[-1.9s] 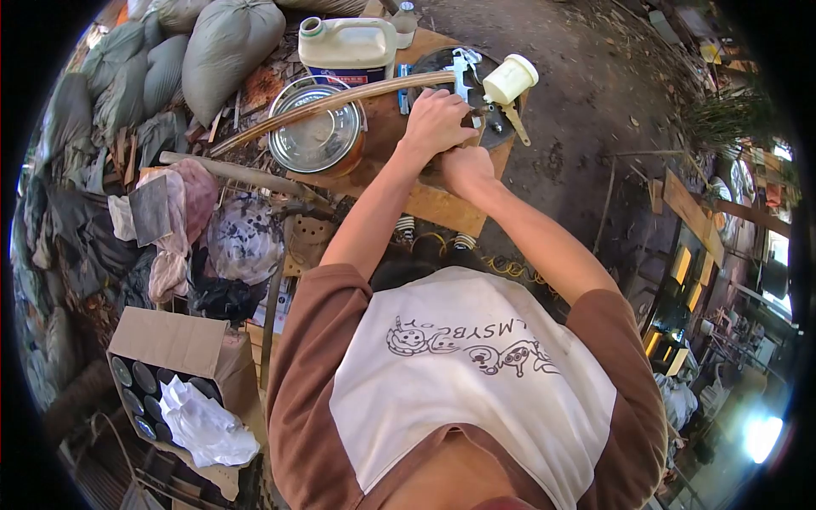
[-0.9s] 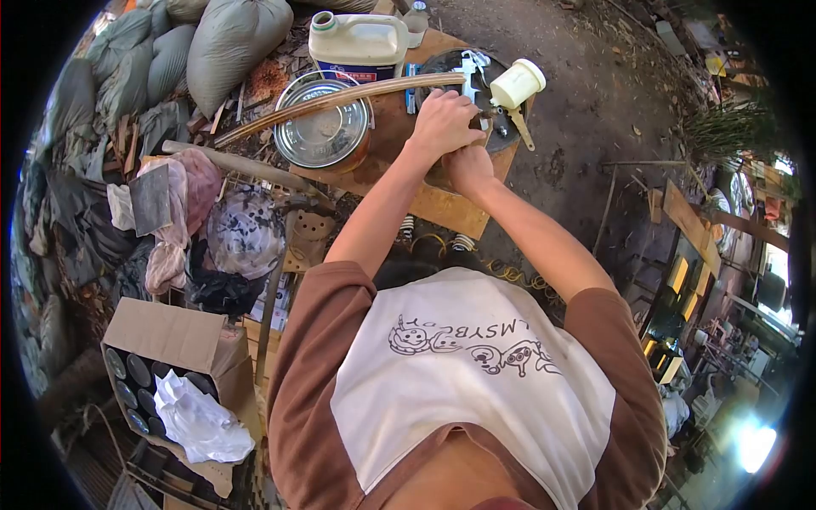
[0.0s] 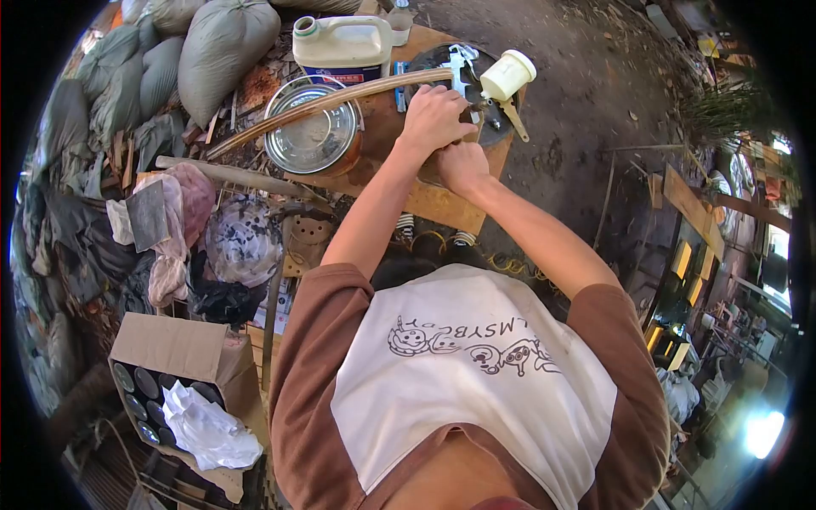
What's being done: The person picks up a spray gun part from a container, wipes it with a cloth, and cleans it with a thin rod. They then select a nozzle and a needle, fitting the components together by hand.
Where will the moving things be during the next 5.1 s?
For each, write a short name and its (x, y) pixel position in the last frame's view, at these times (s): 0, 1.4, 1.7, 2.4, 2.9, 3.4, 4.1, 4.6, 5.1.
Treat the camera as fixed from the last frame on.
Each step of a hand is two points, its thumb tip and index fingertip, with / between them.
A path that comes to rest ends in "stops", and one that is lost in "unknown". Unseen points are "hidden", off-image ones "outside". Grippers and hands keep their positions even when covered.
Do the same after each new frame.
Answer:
small cleaning brush: (476, 115) (473, 109) (474, 111) (471, 109) (461, 106) (468, 112) (473, 112) (464, 111) (468, 123)
left hand: (471, 125)/(459, 109) (468, 126)/(459, 110) (469, 129)/(458, 111) (467, 128)/(453, 110) (465, 131)/(452, 111) (466, 130)/(452, 113) (476, 129)/(461, 110) (470, 123)/(456, 107) (410, 184)/(399, 176)
right hand: (446, 163)/(447, 161) (454, 161)/(455, 161) (446, 162)/(446, 160) (454, 160)/(451, 159) (453, 155)/(452, 152) (435, 153)/(425, 137) (441, 156)/(437, 143) (440, 156)/(438, 149) (446, 165)/(446, 160)

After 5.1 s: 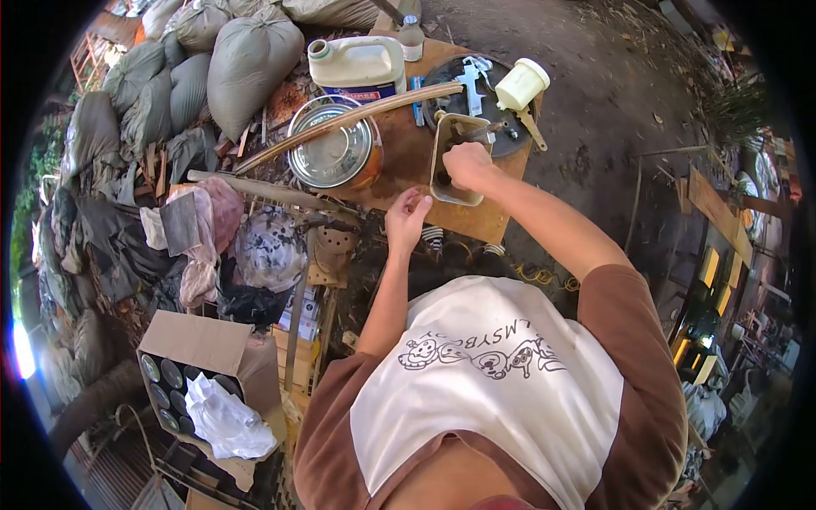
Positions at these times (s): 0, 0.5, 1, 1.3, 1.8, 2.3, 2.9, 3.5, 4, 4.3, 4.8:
thin metal needle rod: hidden hidden hidden hidden hidden hidden hidden hidden (489, 169) (512, 175) (530, 201)
left hand: (427, 196)/(417, 188) (436, 198)/(430, 191) (438, 196)/(437, 193) (439, 196)/(435, 189) (439, 197)/(438, 195) (439, 196)/(436, 191) (440, 194)/(437, 193) (440, 197)/(435, 199) (460, 179)/(455, 172) (457, 171)/(453, 174) (452, 174)/(446, 171)
right hand: (461, 176)/(461, 171) (458, 176)/(459, 173) (464, 177)/(463, 174) (461, 175)/(461, 172) (457, 177)/(458, 173) (462, 172)/(462, 170) (460, 172)/(463, 171) (472, 179)/(472, 172) (521, 179)/(514, 172) (554, 196)/(550, 187) (570, 216)/(567, 208)

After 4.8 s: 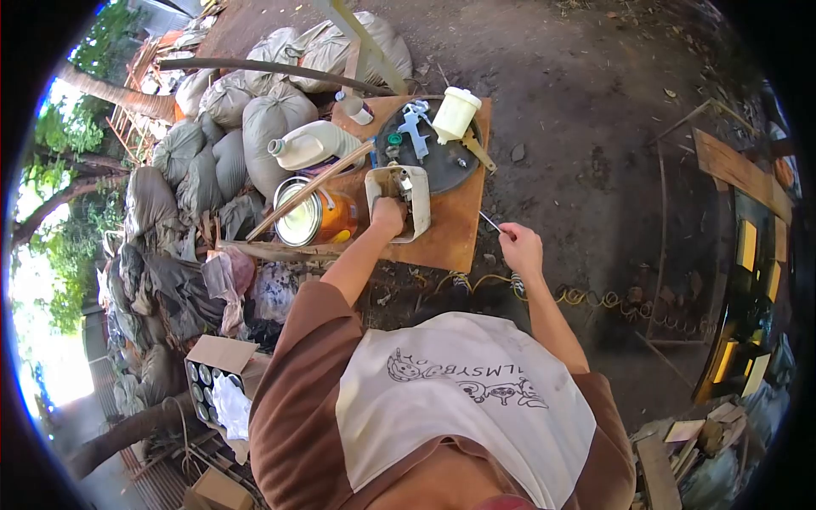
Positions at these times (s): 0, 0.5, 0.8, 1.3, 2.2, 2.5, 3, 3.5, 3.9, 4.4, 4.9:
thin metal needle rod: (491, 223) (450, 182) (445, 183) stops
round metal spray nozzle cap: hidden hidden (392, 202) (385, 205) (377, 213) (371, 216) (362, 221) (411, 235) (502, 286) (597, 228) (625, 233)
air blow gun with coiled yellow hose: (321, 269) (321, 269) (321, 269) (321, 269) (321, 269) (321, 269) (316, 264) (312, 255) (532, 165) (609, 262) (630, 266)
left hand: (399, 216)/(396, 214) (396, 215)/(394, 212) (393, 213)/(386, 200) (386, 215)/(375, 199) (383, 219)/(369, 203) (380, 219)/(366, 208) (373, 223)/(354, 210) (415, 249)/(401, 230) (502, 293)/(501, 273) (604, 235)/(598, 217) (630, 242)/(625, 222)
right hand: (505, 231)/(503, 223) (456, 184)/(457, 179) (449, 195)/(451, 180) (413, 202)/(413, 196) (378, 205)/(378, 205) (337, 221)/(340, 219) (311, 276)/(317, 266) (314, 272)/(314, 259) (542, 194)/(537, 180) (620, 273)/(617, 272) (646, 279)/(637, 284)

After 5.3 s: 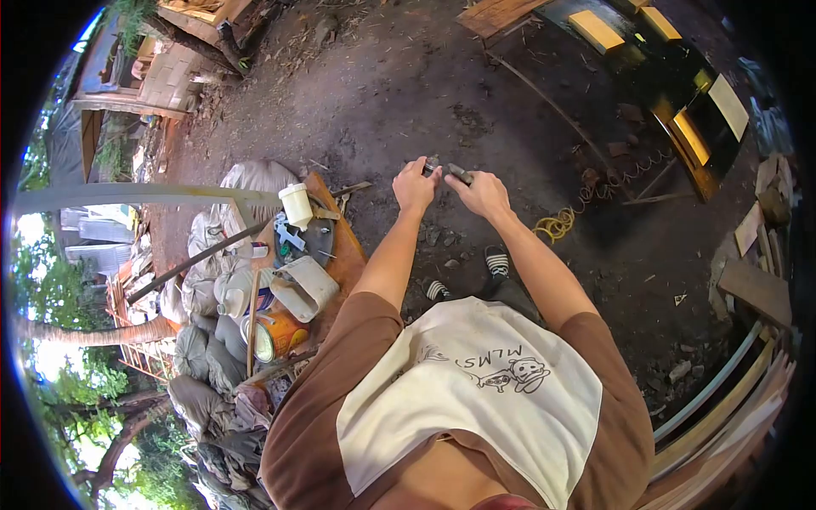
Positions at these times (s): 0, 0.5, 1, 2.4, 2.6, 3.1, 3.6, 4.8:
round metal spray nozzle cap: (431, 166) (427, 166) (429, 167) (432, 172) (436, 176) (431, 180) stops
left hand: (439, 166)/(423, 156) (432, 169)/(421, 156) (427, 173)/(423, 156) (438, 173)/(438, 168) (440, 178)/(440, 173) (439, 186)/(432, 169) (437, 189)/(433, 172) (428, 178)/(434, 181)

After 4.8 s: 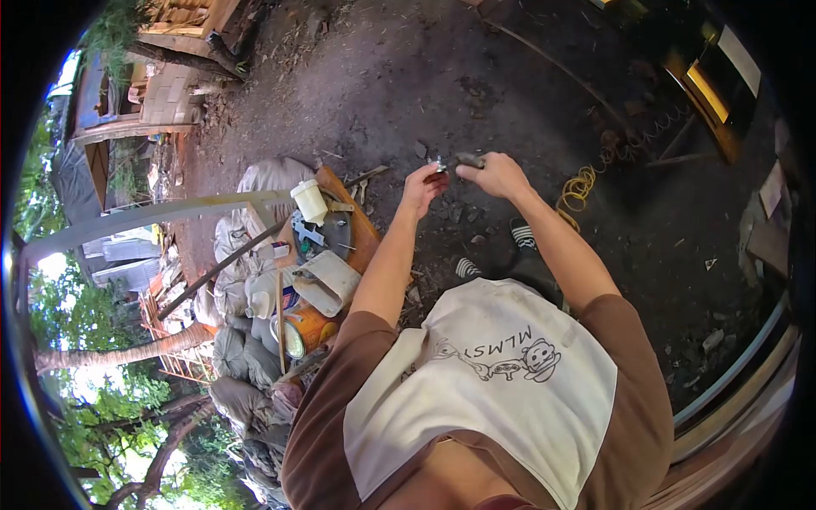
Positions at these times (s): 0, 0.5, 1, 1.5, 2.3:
round metal spray nozzle cap: (439, 166) (433, 161) (432, 175) (437, 187) (439, 192)
air blow gun with coiled yellow hose: (471, 161) (461, 171) (459, 176) (453, 190) (456, 192)
left hand: (433, 161)/(440, 163) (430, 148)/(437, 154) (428, 161)/(430, 166) (432, 168)/(435, 174) (432, 177)/(438, 182)
right hand: (461, 169)/(479, 172) (453, 175)/(463, 172) (447, 180)/(462, 182) (446, 189)/(461, 190) (449, 197)/(462, 197)

